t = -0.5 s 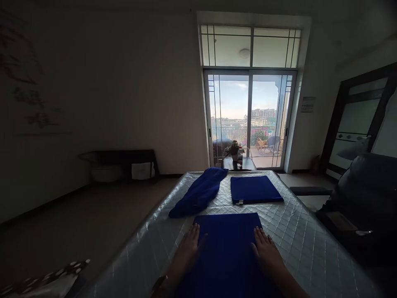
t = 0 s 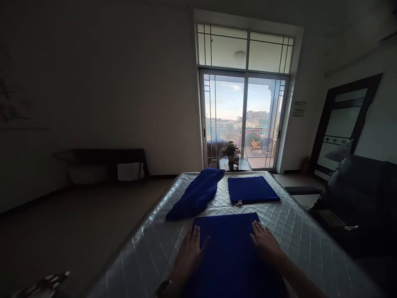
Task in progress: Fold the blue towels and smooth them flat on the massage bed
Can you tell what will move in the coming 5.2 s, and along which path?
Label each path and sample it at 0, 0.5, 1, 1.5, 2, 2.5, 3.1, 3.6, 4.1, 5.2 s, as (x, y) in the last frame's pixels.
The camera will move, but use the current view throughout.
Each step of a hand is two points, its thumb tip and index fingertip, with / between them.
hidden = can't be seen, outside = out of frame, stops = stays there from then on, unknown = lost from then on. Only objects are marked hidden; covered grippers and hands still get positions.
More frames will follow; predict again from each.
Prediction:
right hand: (250, 234)/(252, 223) (249, 224)/(251, 214) (250, 224)/(252, 214) (252, 227)/(250, 215) (251, 224)/(251, 214) unknown

